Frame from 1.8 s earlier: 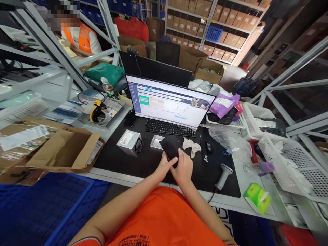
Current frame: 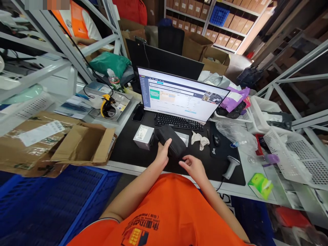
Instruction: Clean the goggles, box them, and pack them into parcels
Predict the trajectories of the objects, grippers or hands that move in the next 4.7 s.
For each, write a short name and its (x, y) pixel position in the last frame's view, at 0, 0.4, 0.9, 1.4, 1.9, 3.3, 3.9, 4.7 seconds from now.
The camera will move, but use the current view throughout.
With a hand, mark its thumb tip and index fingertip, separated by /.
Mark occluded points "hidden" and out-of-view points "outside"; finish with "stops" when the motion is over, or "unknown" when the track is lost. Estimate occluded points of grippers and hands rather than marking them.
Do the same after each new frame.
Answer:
black zippered goggles case: (172, 142) (172, 143) (185, 139) (186, 156) (172, 145) stops
pale drawstring pouch with blue cord: hidden hidden hidden hidden (183, 144) (200, 152) (184, 148) (180, 151)
left hand: (170, 139)/(167, 136) (173, 145)/(166, 140) (189, 153)/(179, 134) (183, 168)/(184, 145) (179, 157)/(175, 142) (169, 167)/(169, 164) (169, 166)/(166, 157) (178, 161)/(175, 153)
right hand: (182, 160)/(183, 161) (180, 162)/(185, 171) (201, 146)/(201, 156) (183, 130)/(187, 139) (183, 151)/(184, 143) (201, 154)/(202, 148) (189, 153)/(187, 143) (190, 156)/(190, 147)

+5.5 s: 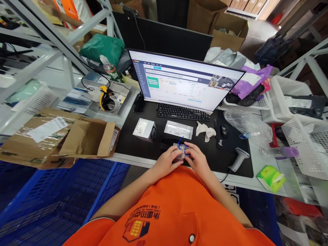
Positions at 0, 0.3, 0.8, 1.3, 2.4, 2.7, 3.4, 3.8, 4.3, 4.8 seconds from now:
pale drawstring pouch with blue cord: (180, 153) (182, 155) (185, 150) (181, 150) (186, 152) (186, 153) (185, 153) (187, 158) (188, 151) (184, 146)
left hand: (181, 163)/(184, 153) (178, 164)/(177, 158) (186, 161)/(179, 142) (180, 156)/(177, 142) (179, 157)/(180, 145) (179, 158)/(180, 146) (178, 158)/(179, 145) (179, 162)/(185, 150) (173, 152)/(173, 143) (174, 146)/(171, 145)
right hand: (187, 156)/(183, 155) (188, 159)/(183, 158) (190, 156)/(190, 156) (197, 152)/(196, 149) (200, 153)/(196, 150) (194, 157)/(189, 152) (190, 160)/(187, 161) (190, 161)/(189, 160) (197, 152)/(195, 155) (202, 149)/(200, 150)

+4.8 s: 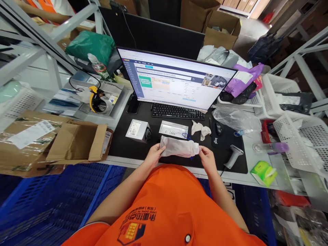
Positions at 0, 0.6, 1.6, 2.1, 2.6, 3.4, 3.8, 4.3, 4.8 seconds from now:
pale drawstring pouch with blue cord: (178, 148) (184, 148) (178, 144) (154, 161) (157, 157) (149, 155) stops
clear goggles: (194, 148) (219, 143) (207, 145) (198, 147) (206, 147) (214, 149) (199, 140) (188, 140) (188, 142)
small clear lens insert frame: hidden (237, 149) (195, 160) (195, 160) (195, 160) (198, 163) (168, 146) hidden hidden
left hand: (168, 146)/(166, 145) (180, 146)/(181, 142) (172, 144)/(169, 142) (150, 165)/(148, 161) (151, 157)/(148, 147) (193, 150)/(192, 146) (164, 149)/(165, 153) (169, 149)/(169, 141) (177, 144)/(178, 145)
right hand: (197, 149)/(195, 149) (231, 150)/(228, 150) (216, 151)/(215, 152) (206, 150)/(206, 152) (214, 151)/(213, 152) (223, 157)/(222, 157) (208, 145)/(208, 145) (201, 144)/(199, 144) (201, 148)/(198, 148)

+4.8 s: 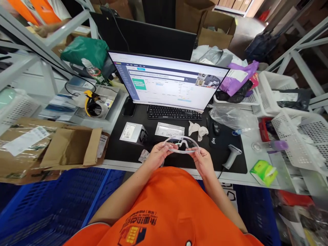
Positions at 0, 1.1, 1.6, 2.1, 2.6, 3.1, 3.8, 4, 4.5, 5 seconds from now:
clear goggles: (181, 144) (179, 146) (174, 146) (170, 146) (160, 151) (156, 151) (158, 145) (153, 150) stops
white wiping cloth: (203, 132) (203, 132) (202, 132) (209, 144) (185, 157) (157, 166) (156, 158) (146, 163) stops
left hand: (170, 146)/(172, 147) (169, 150)/(172, 143) (167, 151)/(167, 144) (163, 153)/(164, 144) (155, 158)/(157, 143) (154, 158)/(154, 143) (153, 161)/(152, 146) (150, 157)/(149, 143) stops
right hand: (195, 150)/(192, 149) (191, 141)/(187, 140) (207, 131)/(207, 133) (216, 140)/(215, 144) (191, 152)/(193, 157) (163, 169)/(162, 169) (161, 151)/(172, 162) (147, 157)/(160, 167) (145, 157)/(161, 164) (143, 154)/(163, 160)

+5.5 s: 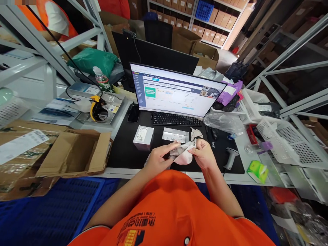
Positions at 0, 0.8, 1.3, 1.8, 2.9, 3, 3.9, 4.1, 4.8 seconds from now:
clear goggles: (182, 149) (184, 156) (180, 157) (183, 158) (186, 161) (186, 160) (185, 159) (184, 163) (178, 162)
white wiping cloth: (185, 155) (195, 150) (184, 165) (188, 166) (195, 173) (194, 172) (192, 170) (193, 172) (185, 171)
left hand: (171, 157)/(180, 144) (174, 160)/(185, 152) (181, 160)/(182, 161) (181, 160)/(185, 160) (184, 162)/(190, 159) (184, 161)/(190, 158) (185, 163)/(185, 165) (183, 163)/(189, 159) (177, 164)/(183, 162)
right hand: (187, 149)/(201, 151) (197, 157)/(209, 162) (182, 160)/(192, 163) (185, 163)/(198, 163) (200, 177)/(212, 169) (196, 172)/(209, 168) (188, 166)/(199, 167) (193, 175)/(206, 170) (187, 175)/(197, 168)

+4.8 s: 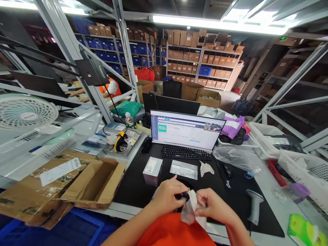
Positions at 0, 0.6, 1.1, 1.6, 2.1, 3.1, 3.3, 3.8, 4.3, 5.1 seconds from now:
clear goggles: (184, 197) (184, 195) (187, 191) (184, 192) (190, 171) (193, 172) (188, 175) (186, 170) (186, 171) (188, 179)
white wiping cloth: (191, 209) (193, 206) (201, 201) (196, 207) (193, 190) (195, 180) (190, 183) (189, 176) (194, 175) (191, 179)
left hand: (183, 200)/(189, 197) (185, 199)/(191, 196) (187, 196)/(191, 193) (182, 191)/(188, 189) (178, 182)/(186, 171) (186, 187)/(189, 186) (185, 182)/(185, 182) (183, 179)/(184, 178) (184, 180)/(184, 181) (184, 190)/(185, 190)
right hand: (193, 214)/(204, 206) (195, 214)/(205, 205) (199, 210)/(213, 200) (195, 208)/(210, 204) (197, 180)/(209, 188) (197, 172)/(207, 182) (183, 184)/(197, 194) (185, 175)/(197, 186) (200, 163)/(203, 170) (200, 192)/(189, 184)

